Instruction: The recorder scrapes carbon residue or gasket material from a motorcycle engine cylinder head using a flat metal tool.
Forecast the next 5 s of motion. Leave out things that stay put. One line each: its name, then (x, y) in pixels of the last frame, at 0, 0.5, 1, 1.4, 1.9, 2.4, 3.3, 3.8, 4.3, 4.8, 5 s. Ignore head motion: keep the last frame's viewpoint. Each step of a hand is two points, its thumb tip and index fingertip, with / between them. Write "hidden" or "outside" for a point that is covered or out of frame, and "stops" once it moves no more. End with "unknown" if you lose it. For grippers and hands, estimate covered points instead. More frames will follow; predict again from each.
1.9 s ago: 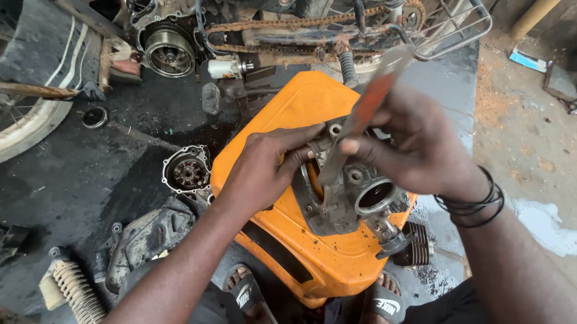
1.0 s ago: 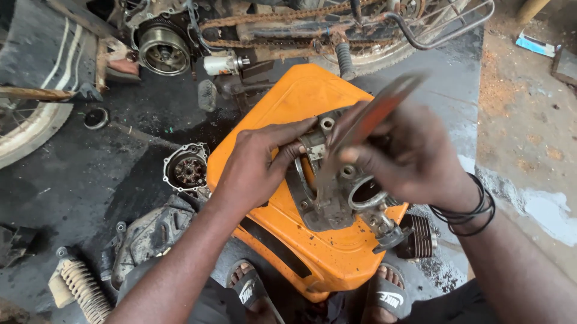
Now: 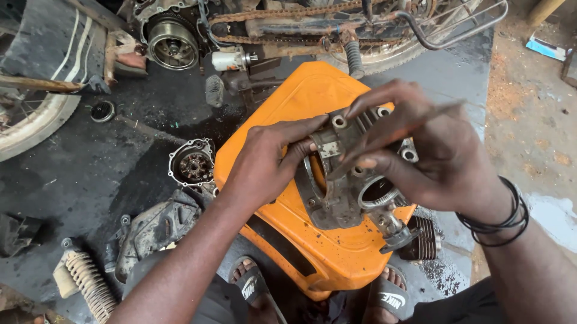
flat metal scraper blade with red paint: (389, 138) (375, 159) (386, 176) (383, 178) (387, 190) (351, 184) (363, 197) (389, 200) (388, 269) (391, 295) (404, 296)
right hand: (363, 162)/(368, 154) (352, 181)/(358, 175) (359, 194)/(352, 190) (366, 184)/(356, 185) (373, 189)/(364, 188) (347, 205)/(343, 195) (350, 195)/(359, 197) (389, 214)/(391, 204) (378, 264)/(388, 256) (372, 288)/(360, 248) (373, 281)/(364, 242)

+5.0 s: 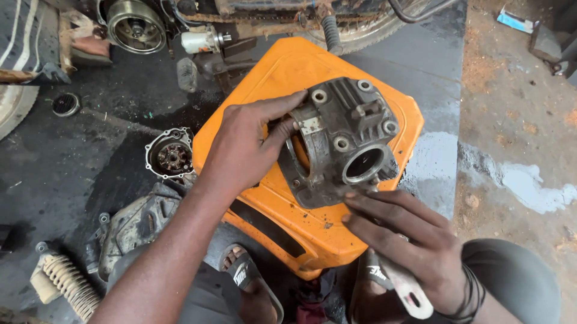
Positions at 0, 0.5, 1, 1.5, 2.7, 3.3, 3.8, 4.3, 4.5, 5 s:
flat metal scraper blade with red paint: (388, 263) (388, 252) (366, 172) (411, 210) (412, 251) (402, 249) (375, 257) (417, 251) (416, 251) (401, 254)
right hand: (357, 252)/(347, 214) (368, 231)/(345, 206) (369, 188)/(342, 188) (400, 208)/(383, 198) (385, 246)/(379, 237) (368, 242)/(362, 235) (348, 255)/(341, 239) (382, 253)/(387, 236) (382, 250)/(386, 236) (367, 250)/(369, 241)

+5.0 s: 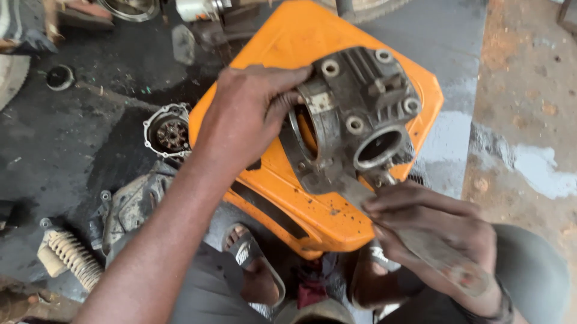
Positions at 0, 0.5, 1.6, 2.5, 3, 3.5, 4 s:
flat metal scraper blade with red paint: (415, 238) (390, 244) (388, 259) (383, 258) (386, 257) (373, 254) (316, 236)
right hand: (377, 233)/(379, 224) (360, 235)/(369, 224) (365, 235)/(371, 212) (361, 244)/(365, 220) (360, 236)/(364, 211) (358, 232)/(360, 202) (331, 224)/(325, 192)

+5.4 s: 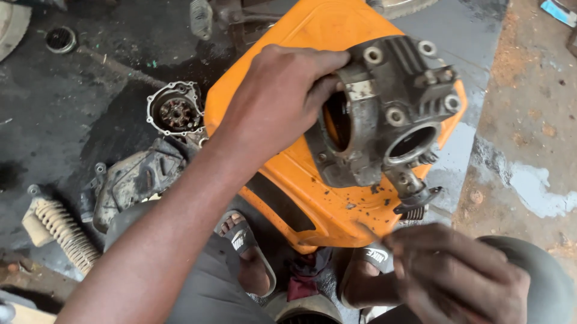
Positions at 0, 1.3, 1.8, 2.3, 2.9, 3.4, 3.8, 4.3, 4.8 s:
flat metal scraper blade with red paint: (401, 261) (381, 257) (421, 258) (388, 261) (387, 250) (442, 253) (427, 251) (414, 246) (436, 253)
grey motorcycle cylinder head: (386, 115) (387, 117) (389, 119) (391, 121) (393, 119) (397, 121) (398, 126) (392, 120) (392, 120)
left hand: (335, 83)/(347, 56) (343, 81)/(351, 57) (342, 85)/(353, 64) (329, 82)/(345, 72) (325, 88)/(345, 79) (331, 94)/(346, 76) (331, 93)/(343, 86) (330, 86)/(346, 77) (325, 87)/(340, 80)
right hand: (394, 252)/(400, 244) (366, 247)/(364, 225) (389, 248)/(397, 231) (364, 243)/(369, 225) (361, 233)/(365, 215) (401, 239)/(409, 231) (385, 231)/(392, 234) (375, 226)/(384, 228) (389, 233)/(393, 234)

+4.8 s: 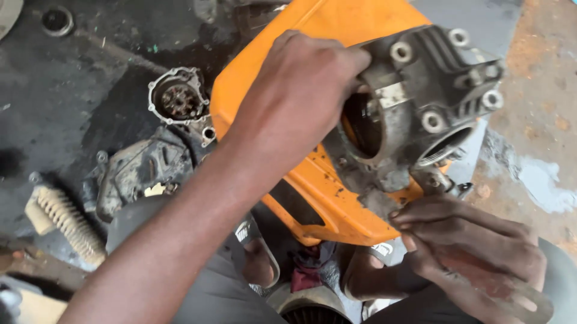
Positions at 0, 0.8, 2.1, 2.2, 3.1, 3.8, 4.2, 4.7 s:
flat metal scraper blade with red paint: (455, 257) (481, 230) (472, 203) (466, 206) (463, 215) (541, 211) (576, 213) (536, 173)
grey motorcycle cylinder head: (415, 112) (413, 113) (406, 112) (403, 116) (402, 108) (430, 80) (430, 33) (419, 29)
left hand: (342, 74)/(359, 66) (344, 81)/(361, 56) (336, 78)/(360, 54) (338, 79)/(359, 55) (339, 81)/(364, 43) (397, 138)/outside (396, 57)/outside (394, 52)/outside
right hand: (404, 233)/(409, 234) (456, 223)/(460, 214) (451, 188)/(453, 192) (450, 190)/(452, 193) (455, 209)/(455, 206) (531, 203)/(522, 177) outside (498, 179)/(503, 147)

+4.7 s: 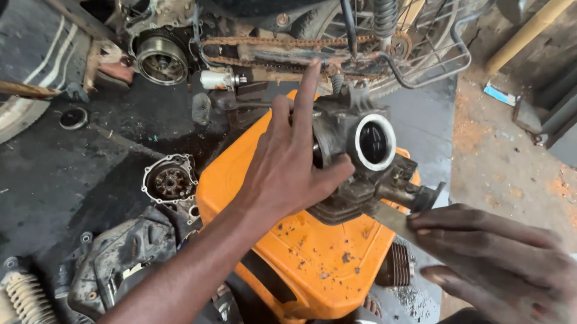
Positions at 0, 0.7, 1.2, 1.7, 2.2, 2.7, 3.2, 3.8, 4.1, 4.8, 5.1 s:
flat metal scraper blade with red paint: (446, 255) (459, 229) (458, 230) (457, 226) (454, 243) (451, 238) (446, 241) (432, 257) (447, 256) (475, 230) (473, 231)
left hand: (346, 165)/(308, 63) (352, 165)/(306, 64) (354, 165)/(300, 61) (350, 158)/(300, 64) (351, 159)/(302, 62) (352, 161)/(305, 66) (356, 166)/(307, 70) stops
right hand: (425, 260)/(423, 235) (429, 229)/(418, 219) (428, 239)/(411, 221) (438, 242)/(448, 219) (429, 249)/(411, 219) (422, 239)/(403, 216) (438, 262)/(437, 242) (396, 266)/(384, 232) (419, 284)/(411, 231) (454, 233)/(453, 226) (434, 220)/(430, 220)

